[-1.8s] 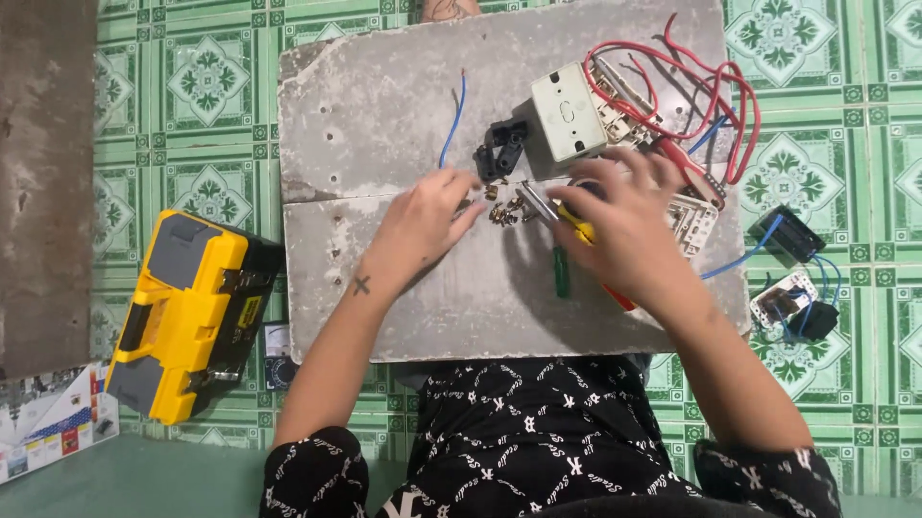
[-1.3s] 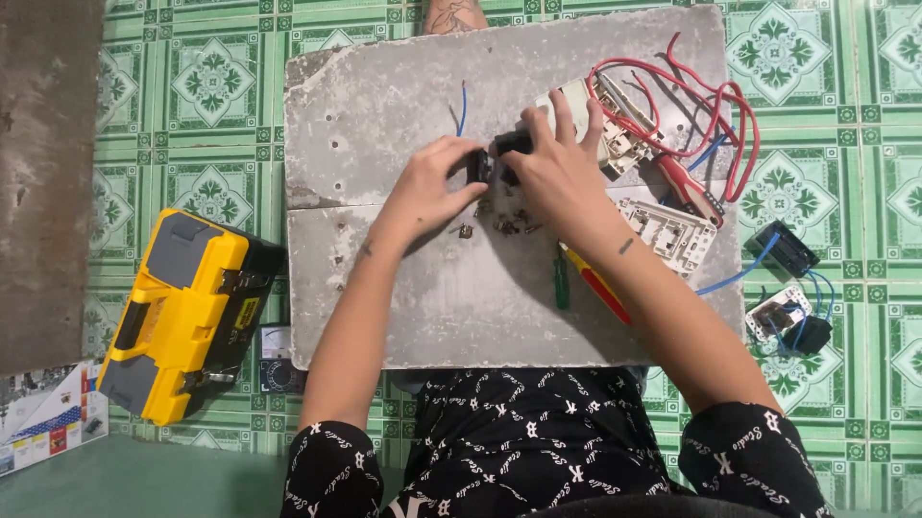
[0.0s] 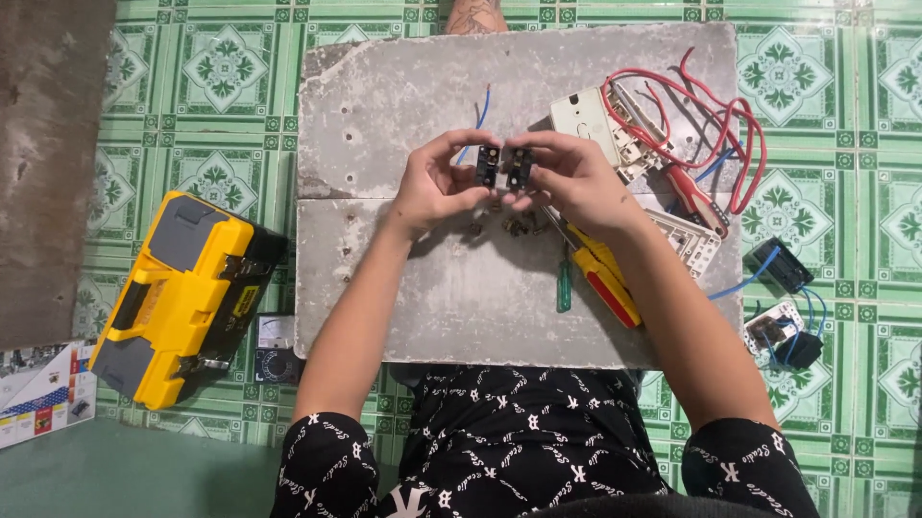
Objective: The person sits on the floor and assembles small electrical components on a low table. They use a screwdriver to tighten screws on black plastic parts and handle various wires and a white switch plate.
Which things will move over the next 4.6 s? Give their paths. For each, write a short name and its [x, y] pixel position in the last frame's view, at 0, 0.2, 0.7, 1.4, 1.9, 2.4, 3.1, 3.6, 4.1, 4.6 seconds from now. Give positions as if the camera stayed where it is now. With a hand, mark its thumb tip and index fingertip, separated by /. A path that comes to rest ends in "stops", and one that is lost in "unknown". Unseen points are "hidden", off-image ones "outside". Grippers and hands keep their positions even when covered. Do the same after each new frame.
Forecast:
black switch module: [487, 165] [499, 170] [492, 165] [487, 166] [468, 164] [452, 163] [442, 157] stops
black switch module: [519, 168] [522, 160] [513, 160] [507, 165] [479, 154] stops
white electrical box: [582, 121] [582, 121] [582, 121] [582, 121] [582, 121] [582, 121] [602, 146] [470, 110] [389, 123] [367, 128]
white switch mounting frame: [686, 242] [686, 242] [686, 242] [686, 242] [686, 242] [670, 239] [666, 226] [668, 199] [647, 216] [633, 236]
yellow utility knife: [595, 249] [595, 249] [595, 249] [595, 249] [595, 249] [595, 249] [595, 249] [618, 231] [610, 226] [629, 205]
black tape roll: [598, 215] [598, 215] [598, 215] [598, 215] [598, 215] [598, 215] [598, 215] [612, 190] [580, 199] [580, 199]
left hand: [494, 197]/[494, 136] [509, 200]/[505, 141] [514, 194]/[501, 139] [504, 193]/[498, 136] [483, 176]/[484, 132] [478, 192]/[475, 117] [585, 148]/[624, 133] [460, 147]/[461, 80] [419, 147]/[392, 71] [617, 157]/[639, 143]
right hand: [529, 176]/[507, 140] [525, 178]/[512, 131] [520, 181]/[512, 124] [511, 186]/[504, 141] [522, 172]/[512, 139] [678, 239]/[684, 208] [613, 280]/[631, 227] [620, 260]/[635, 200] [647, 255]/[629, 208] [649, 266]/[624, 207]

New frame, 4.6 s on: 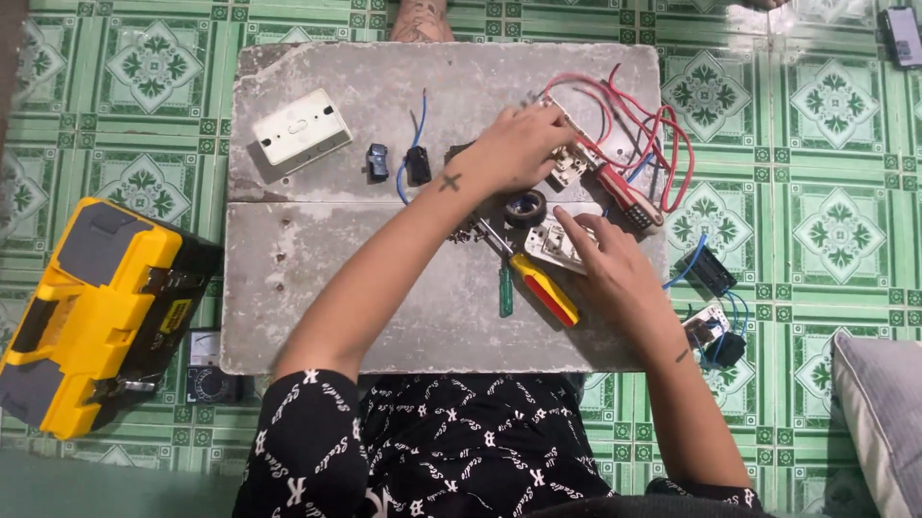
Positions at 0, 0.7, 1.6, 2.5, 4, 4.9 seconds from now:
cream switch plate: [565, 151] [562, 155] [434, 156] [447, 154] [426, 279] [473, 293]
white switch mounting frame: [562, 242] [628, 206] [484, 84] [570, 87] stops
yellow utility knife: [560, 212] [586, 177] hidden [489, 89] stops
yellow and red screwdriver: [533, 281] [533, 281] [533, 281] [533, 281] [508, 255] hidden
left hand: [551, 165]/[571, 152] [535, 177]/[541, 141] [423, 189]/[432, 147] [454, 185]/[463, 121] [424, 313]/[420, 251] [464, 323]/[470, 283]
right hand: [581, 271]/[555, 214] [612, 232]/[622, 181] [505, 106]/[474, 74] [503, 128]/[504, 93] [519, 288]/[503, 250] [513, 218]/[502, 184]

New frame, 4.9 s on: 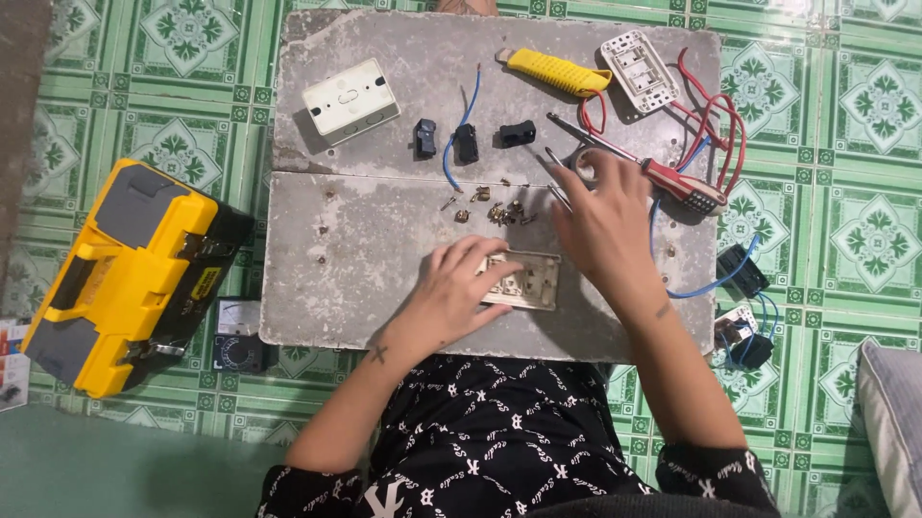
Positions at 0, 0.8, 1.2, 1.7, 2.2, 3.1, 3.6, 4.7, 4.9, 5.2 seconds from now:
black switch module: [465, 142] [464, 147] [465, 141] [441, 145] [446, 147] [436, 146] [434, 146] [459, 152] stops
large red-handled screwdriver: [663, 176] [663, 176] [663, 176] [663, 176] [663, 176] [655, 178] [837, 217] hidden hidden hidden
left hand: [506, 309]/[516, 270] [463, 167]/[461, 127] [468, 159]/[466, 122] [422, 147]/[453, 137] [423, 133]/[449, 131] [418, 133]/[444, 129] [425, 143]/[443, 138] [457, 164]/[465, 141] stops
right hand: [562, 206]/[556, 171] [521, 188]/[504, 163] [515, 194]/[500, 171] [616, 145]/[601, 136] [564, 223]/[572, 215] [651, 207]/[662, 174] [825, 199]/[830, 219] [816, 322]/[818, 326] [742, 310]/[778, 307] [697, 293]/[726, 278]

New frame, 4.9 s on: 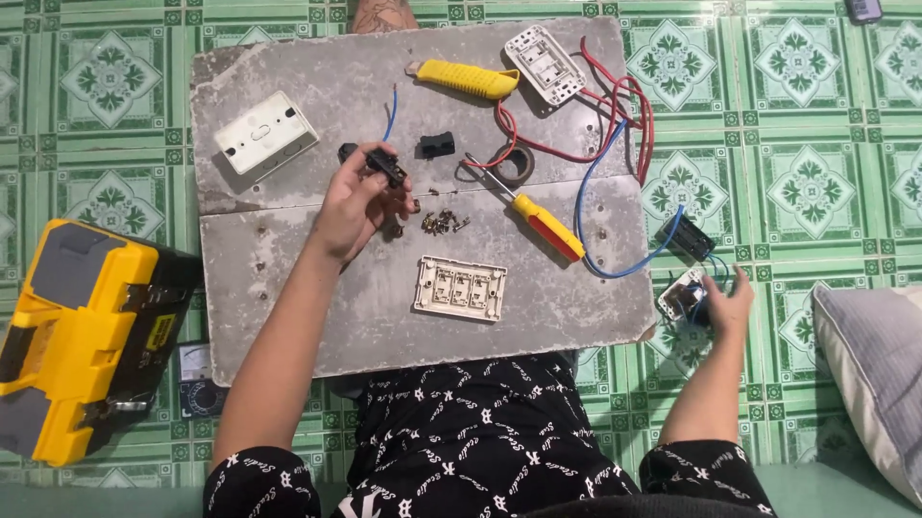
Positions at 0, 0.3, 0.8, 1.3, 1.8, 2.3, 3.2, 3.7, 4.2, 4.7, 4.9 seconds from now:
black switch module: [386, 167] [386, 168] [397, 183] [398, 181] [389, 197] [385, 216] [380, 207] [382, 201] stops
small green screwdriver: hidden hidden [779, 222] [599, 127] [413, 197] [388, 199] [377, 192] [367, 189] [360, 195] stops
socket assembly with blue wires: [687, 288] [666, 285] hidden hidden hidden hidden hidden hidden hidden hidden hidden
left hand: [385, 179]/[392, 154] [385, 181]/[391, 154] [406, 194]/[404, 170] [407, 198]/[402, 172] [404, 219]/[404, 190] [408, 235]/[404, 211] [404, 224]/[411, 211] [398, 221]/[407, 200] [389, 223]/[413, 199] [401, 209]/[413, 184] [399, 207]/[406, 188]
right hand: [698, 276]/[732, 268] [655, 266]/[681, 248] [767, 237]/[772, 221] [553, 137]/[588, 108] [416, 242]/[422, 190] [382, 222]/[387, 191] [374, 208]/[368, 187] [375, 208]/[360, 182] [376, 209]/[351, 190] [382, 197]/[339, 188] [385, 198]/[348, 184]

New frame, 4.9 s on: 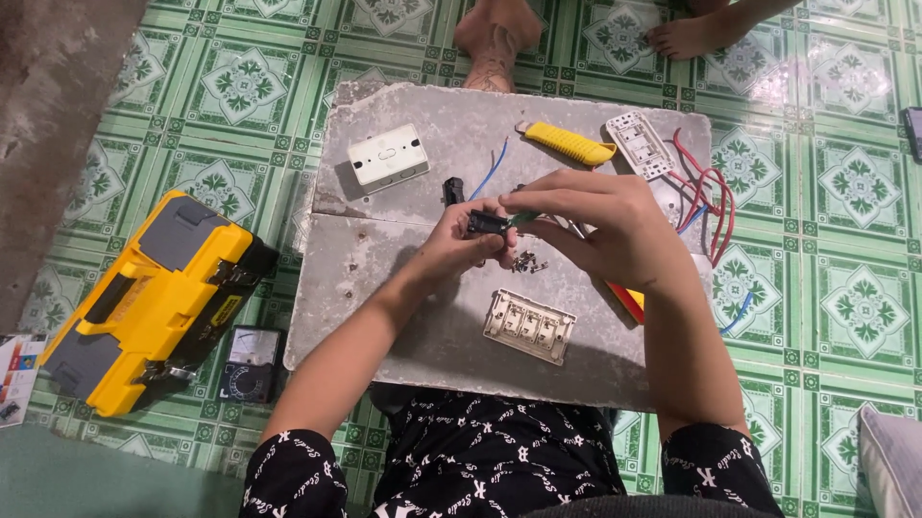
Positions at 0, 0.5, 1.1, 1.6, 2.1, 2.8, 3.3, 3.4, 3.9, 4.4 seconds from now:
small green screwdriver: [523, 217] [531, 206] [532, 207] [530, 205] [528, 206] [524, 212] [524, 210] [526, 210] [525, 209] [568, 195]
right hand: [523, 224]/[503, 206] [526, 210]/[513, 194] [529, 212]/[513, 190] [532, 210]/[509, 187] [533, 210]/[503, 192] [512, 221]/[499, 191] [513, 217]/[497, 192] [514, 215]/[502, 198] [525, 216]/[496, 199] [581, 190]/[549, 175]

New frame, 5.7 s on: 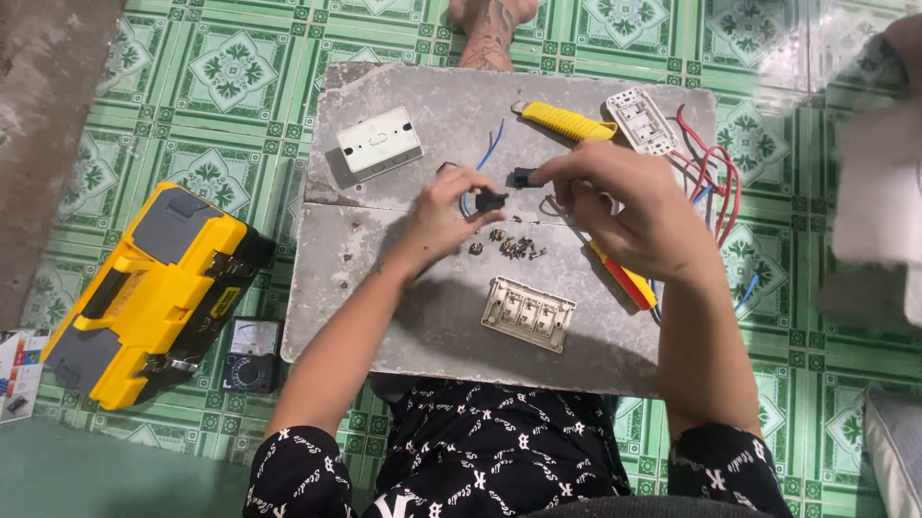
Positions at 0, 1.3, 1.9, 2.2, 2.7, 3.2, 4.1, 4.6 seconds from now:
black switch module: [490, 201] [501, 219] stops
left hand: [504, 220]/[498, 199] [519, 236]/[518, 222] [519, 245]/[518, 228] [520, 243]/[521, 227] [519, 236]/[520, 221] stops
right hand: [578, 183]/[538, 181] [569, 241]/[590, 229] [566, 242]/[584, 234] [569, 239]/[587, 229] [567, 231]/[582, 224] [567, 229]/[586, 212] stops

